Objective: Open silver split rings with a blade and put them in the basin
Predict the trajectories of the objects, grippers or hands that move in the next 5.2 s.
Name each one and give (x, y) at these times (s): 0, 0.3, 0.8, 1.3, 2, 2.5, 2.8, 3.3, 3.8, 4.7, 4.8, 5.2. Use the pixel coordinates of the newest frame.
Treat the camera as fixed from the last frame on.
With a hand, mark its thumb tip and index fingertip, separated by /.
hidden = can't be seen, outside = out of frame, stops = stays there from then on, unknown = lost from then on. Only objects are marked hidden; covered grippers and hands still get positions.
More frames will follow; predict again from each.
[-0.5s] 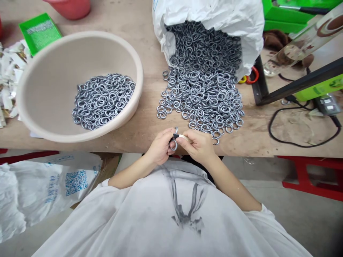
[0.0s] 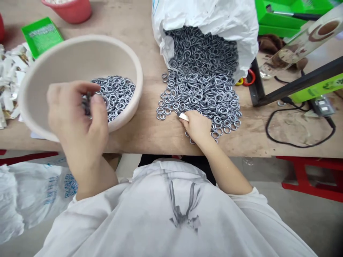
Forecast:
small blade with cream handle: (183, 116) (191, 115) (193, 127) (184, 135) (188, 132) (185, 134) (186, 128) (182, 135) (174, 113) (186, 126) (187, 127) (187, 133)
silver split ring: hidden hidden (178, 129) (176, 130) (176, 127) (174, 126) (180, 131) (178, 130) (166, 135) hidden hidden hidden
right hand: (182, 119)/(184, 117) (184, 115)/(184, 120) (182, 129)/(184, 129) (180, 140)/(180, 145) (177, 136)/(179, 133) (176, 134)/(179, 135) (179, 132)/(178, 126) (180, 138)/(183, 144) (168, 116)/(171, 116) (178, 126)/(181, 129) (178, 128)/(179, 125) (181, 134)/(182, 136)

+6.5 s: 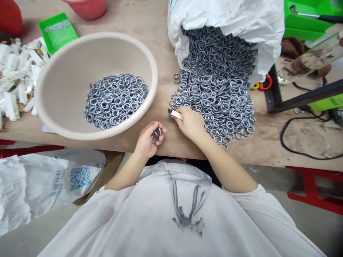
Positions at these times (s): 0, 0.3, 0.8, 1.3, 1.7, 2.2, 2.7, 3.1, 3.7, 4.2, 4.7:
small blade with cream handle: (175, 114) (176, 112) (195, 126) (190, 136) (190, 124) (175, 113) (184, 128) (196, 135) (189, 138) (184, 133) (189, 118)
handful of silver rings: (156, 134) (159, 136) (183, 125) (184, 132) (187, 147) (165, 138) (173, 137) (185, 142) (182, 140) (177, 138) (166, 138)
left hand: (161, 123)/(160, 127) (168, 122)/(160, 130) (188, 124)/(182, 133) (188, 133)/(179, 139) (190, 139)/(180, 151) (171, 134)/(170, 141) (175, 125)/(175, 132) (195, 131)/(188, 140) (189, 125)/(182, 139) (185, 128)/(178, 141) (172, 128)/(175, 128)
right hand: (173, 117)/(174, 113) (175, 115)/(176, 115) (185, 127)/(185, 123) (188, 139)/(190, 144) (187, 128)/(188, 135) (170, 118)/(173, 118) (175, 128)/(176, 130) (186, 139)/(188, 131) (185, 142)/(188, 144) (185, 130)/(188, 137) (187, 121)/(188, 122)

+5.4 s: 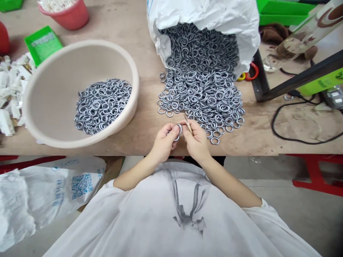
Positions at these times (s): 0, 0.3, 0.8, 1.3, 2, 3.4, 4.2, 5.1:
small blade with cream handle: (189, 126) (185, 124) (177, 136) (168, 113) (185, 120) (169, 113) (184, 132) (183, 116)
handful of silver rings: (177, 133) (173, 135) (169, 138) (151, 139) (174, 138) (146, 139) (171, 137) (157, 138)
left hand: (182, 127)/(177, 132) (178, 126)/(174, 136) (176, 129)/(171, 139) (155, 128)/(155, 136) (182, 125)/(178, 132) (150, 127)/(153, 132) (174, 122)/(172, 134) (159, 123)/(156, 138)
right hand: (182, 127)/(178, 126) (180, 130)/(179, 130) (175, 135)/(181, 140) (167, 117)/(170, 113) (178, 120)/(179, 130) (169, 116)/(171, 117) (175, 133)/(180, 135) (184, 119)/(186, 118)

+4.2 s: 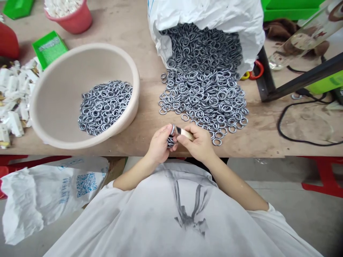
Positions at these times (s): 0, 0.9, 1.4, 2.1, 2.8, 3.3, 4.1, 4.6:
small blade with cream handle: (185, 133) (184, 116) (184, 124) (181, 132) (184, 125) (179, 122) (187, 132) (189, 126)
handful of silver rings: (171, 138) (158, 139) (169, 137) (170, 138) (169, 140) hidden hidden hidden
left hand: (174, 123)/(173, 135) (159, 124)/(157, 139) (175, 128)/(174, 133) (175, 125)/(172, 134) (177, 131)/(173, 140) unknown
right hand: (175, 134)/(181, 136) (185, 119)/(188, 118) (175, 125)/(177, 131) (177, 133)/(184, 140) (181, 126)/(185, 130) (175, 125)/(177, 124) (181, 133)/(182, 133) (184, 130)/(186, 130)

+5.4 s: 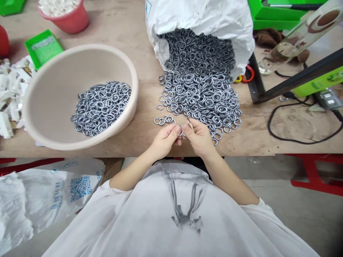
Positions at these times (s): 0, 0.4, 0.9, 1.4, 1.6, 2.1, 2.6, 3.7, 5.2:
small blade with cream handle: (190, 124) (188, 129) (182, 136) (186, 132) (184, 128) (172, 115) (180, 122) (176, 135) (183, 122)
silver split ring: (180, 131) (177, 129) (177, 129) (178, 132) (176, 141) (153, 138) hidden hidden hidden
few silver split rings: hidden hidden hidden hidden hidden hidden (175, 133) (168, 136) (170, 138)
left hand: (183, 126)/(179, 138) (181, 124)/(177, 136) (181, 123)/(174, 135) (184, 130)/(178, 141) (180, 133)/(176, 145) (157, 129)/(161, 131) (183, 133)/(177, 139) (174, 126)/(169, 136) (177, 129)/(171, 138)
right hand: (182, 125)/(183, 133) (184, 133)/(184, 138) (175, 141)/(186, 146) (181, 132)/(184, 129) (173, 130)/(176, 134) (169, 118)/(172, 122) (173, 122)/(175, 138) (172, 136)/(179, 143) (174, 124)/(175, 128)

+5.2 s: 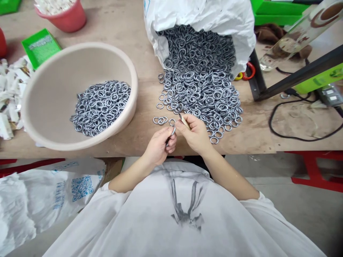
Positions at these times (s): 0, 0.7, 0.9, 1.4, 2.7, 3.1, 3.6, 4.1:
small blade with cream handle: (184, 121) (178, 133) (178, 133) (181, 131) (184, 128) (180, 134) (179, 116) (169, 117)
silver split ring: (172, 122) (172, 122) (172, 122) (172, 122) (176, 130) (175, 130) (169, 135) hidden
few silver split rings: (170, 137) (169, 135) (168, 136) (171, 146) (173, 145) (170, 142) (163, 145) (147, 135)
left hand: (177, 128)/(171, 137) (175, 127)/(168, 135) (175, 128)/(168, 135) (181, 131)/(175, 141) (181, 127)/(178, 137) (179, 127)/(173, 136) (172, 132)/(167, 145) (146, 129)/(152, 130)
right hand: (174, 123)/(176, 126) (172, 135)/(184, 142) (171, 136)/(184, 143) (173, 133)/(174, 131) (176, 131)/(180, 129) (179, 135)/(181, 139) (175, 119)/(177, 124) (170, 119)/(170, 119)

